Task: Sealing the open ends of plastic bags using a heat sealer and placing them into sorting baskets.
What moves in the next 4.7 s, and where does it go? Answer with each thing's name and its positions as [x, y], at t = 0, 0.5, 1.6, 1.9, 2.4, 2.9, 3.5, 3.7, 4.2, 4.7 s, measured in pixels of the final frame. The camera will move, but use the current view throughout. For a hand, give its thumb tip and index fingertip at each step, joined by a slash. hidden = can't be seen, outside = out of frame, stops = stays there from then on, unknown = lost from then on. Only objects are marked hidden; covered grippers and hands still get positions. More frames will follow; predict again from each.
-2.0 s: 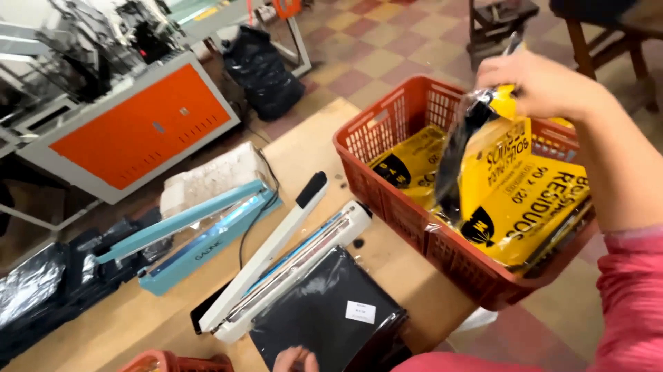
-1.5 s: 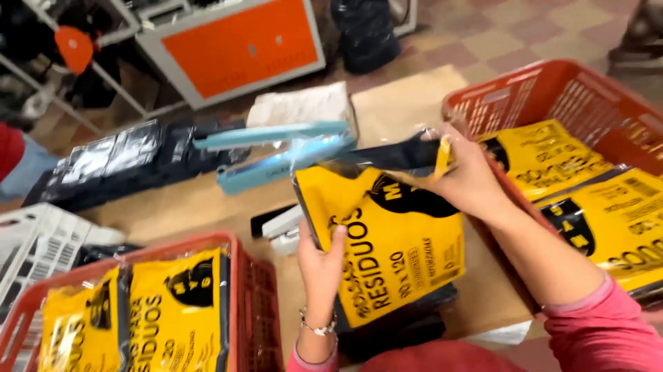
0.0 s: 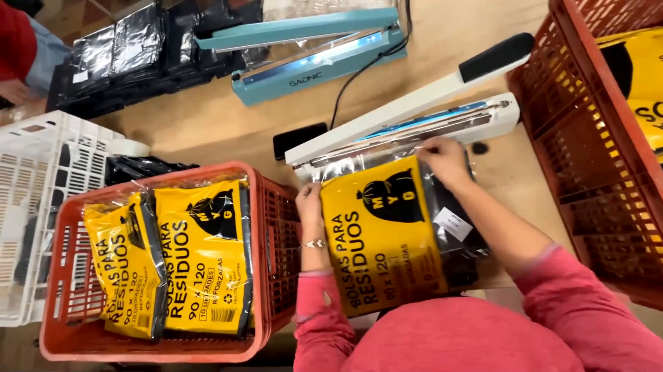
yellow pack of garbage bags: [381, 234] [413, 216] [384, 207] [382, 202] [389, 200] [388, 199] [397, 200] [395, 204] [400, 209] [371, 215]
white heat sealer with black handle: [404, 119] [404, 119] [379, 133] [373, 135] [375, 138] [375, 138] [377, 135] [377, 132] [384, 127] [384, 127]
left hand: [317, 182]/[318, 184] [346, 171]/[341, 174] [337, 165]/[327, 167] [355, 194]/[341, 194] [361, 195]/[344, 192] [360, 193]/[343, 190] [370, 200]/[346, 194] [367, 198]/[345, 194] [366, 199]/[351, 199] [314, 228]/[303, 215]
right hand: [415, 151]/[419, 147] [448, 129]/[455, 127] [378, 109]/[398, 108] [383, 114]/[399, 113] [383, 126]/[400, 120] [385, 125]/[402, 120] [380, 123]/[399, 118] [374, 123]/[394, 116] [404, 116]/[402, 107] [417, 182]/[418, 160]

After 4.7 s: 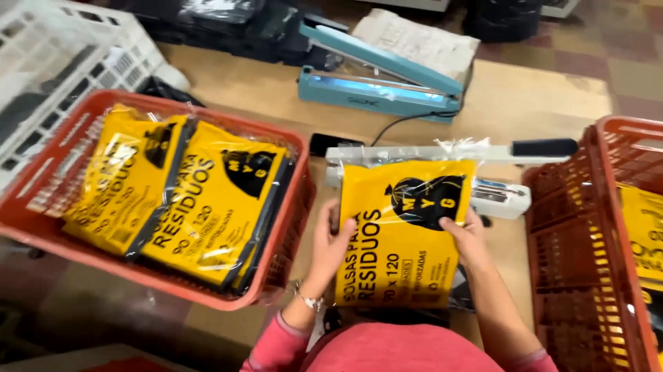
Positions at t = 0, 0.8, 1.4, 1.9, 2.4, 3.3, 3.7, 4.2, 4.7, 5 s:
yellow pack of garbage bags: [400, 231] [409, 227] [207, 195] stops
yellow pack of garbage bags: outside outside outside outside outside [429, 257] [404, 257] [409, 254] [418, 245] [423, 236]
left hand: [352, 218]/[343, 203] [240, 238]/[239, 245] [282, 299]/[288, 296] unknown
right hand: [440, 224]/[448, 206] [457, 230]/[457, 206] [351, 144]/[360, 120] [617, 311]/[600, 273] outside [473, 210]/[485, 210] [455, 200]/[456, 207] [455, 203]/[464, 205] [455, 192]/[453, 189] [464, 180]/[465, 180]

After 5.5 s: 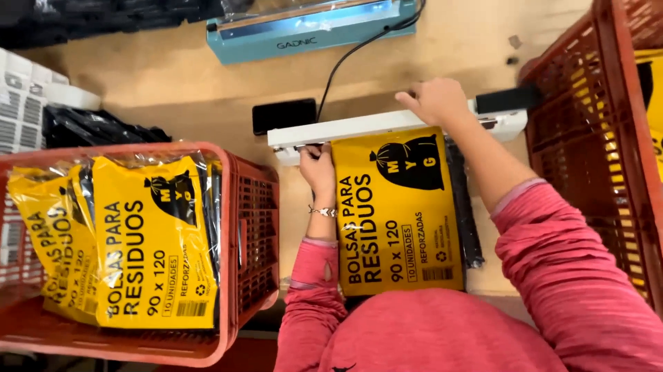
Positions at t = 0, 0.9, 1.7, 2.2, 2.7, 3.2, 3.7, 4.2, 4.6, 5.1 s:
yellow pack of garbage bags: [398, 212] [404, 205] [408, 206] [400, 217] [398, 220] [395, 219] [372, 220] [3, 254] hidden hidden
white heat sealer with black handle: [399, 124] [387, 132] [399, 126] [397, 128] [399, 128] [409, 120] stops
left hand: [326, 144]/[321, 155] [344, 185]/[326, 177] [348, 183]/[329, 174] [348, 182]/[331, 176] [361, 206]/[333, 195] [351, 210]/[343, 199] [301, 282]/[278, 254] outside/[297, 348] [332, 332]/[357, 310] [432, 316]/[442, 297]
right hand: [400, 94]/[419, 95] [410, 114]/[426, 108] [403, 112]/[428, 100] [393, 115]/[417, 110] [403, 97]/[417, 99] [431, 174]/[449, 154] [421, 209]/[427, 186] [80, 223]/[86, 200] [514, 116]/[513, 96] [631, 188]/[636, 150]

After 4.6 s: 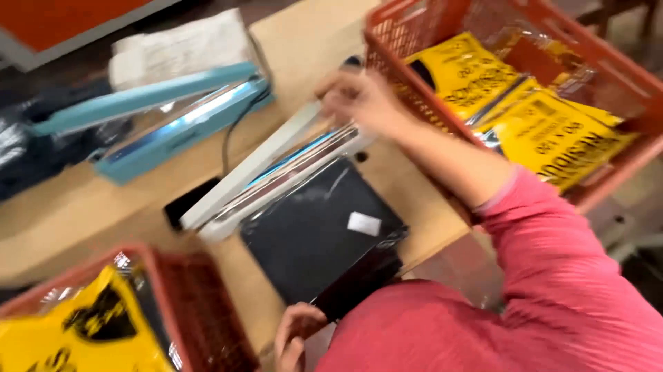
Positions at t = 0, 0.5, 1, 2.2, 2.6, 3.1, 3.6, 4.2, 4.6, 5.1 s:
yellow pack of garbage bags: [461, 77] [461, 77] [455, 73] [327, 225] [344, 251] [338, 243] [333, 233] [332, 234] [327, 231] [331, 224]
white heat sealer with black handle: [285, 165] [285, 165] [285, 165] [285, 165] [285, 165] [285, 165] [285, 165] [288, 152] [290, 164] [290, 162]
left hand: [299, 338]/[318, 314] [372, 279]/[379, 266] [359, 284]/[363, 268] [266, 245]/[251, 230] [259, 221]/[258, 219] [254, 214]/[254, 214] [245, 212]/[245, 203] [244, 211]/[240, 215] [251, 211]/[240, 220] [282, 226]/[262, 233]
right hand: [328, 109]/[320, 99] [452, 133]/[438, 110] [449, 101]/[444, 79] [379, 174]/[385, 124] [334, 183]/[341, 174] [333, 157]/[337, 155] [320, 149]/[321, 144] [270, 130]/[283, 121] [281, 146]/[301, 145] [288, 160]/[304, 143]

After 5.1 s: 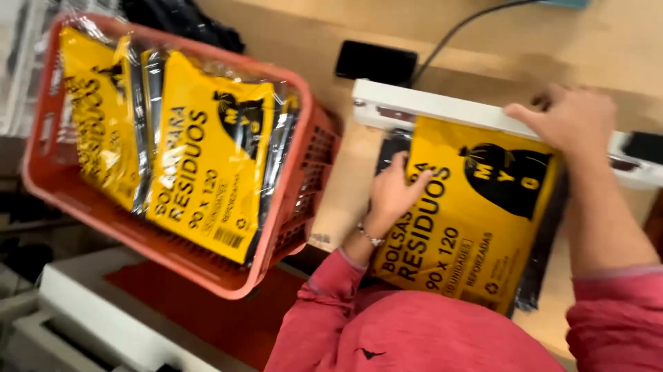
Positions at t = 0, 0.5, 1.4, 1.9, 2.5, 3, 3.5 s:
yellow pack of garbage bags: [468, 215] [470, 212] [459, 212] [460, 200] [469, 219] [299, 158] [319, 179]
white heat sealer with black handle: [513, 124] [504, 120] [508, 124] [515, 139] stops
left hand: [427, 174]/[403, 155] [427, 175]/[404, 153] [425, 203]/[397, 182] [421, 201]/[395, 181] [393, 279]/[379, 262] outside [20, 358]/[18, 346]
right hand: [507, 109]/[546, 104] [511, 109]/[549, 104] [505, 106]/[538, 109] [532, 91]/[554, 82] [501, 227]/[507, 213] [339, 200]/[343, 165] [382, 208]/[383, 188]

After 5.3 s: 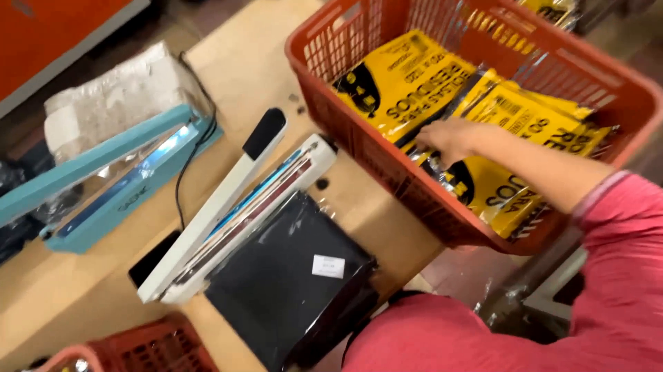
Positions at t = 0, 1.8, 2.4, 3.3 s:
left hand: [264, 354]/[262, 357] [137, 285]/[122, 270] outside outside
right hand: [444, 174]/[426, 150] [271, 268]/[233, 269] [28, 357]/[40, 343] [72, 369]/[54, 359]

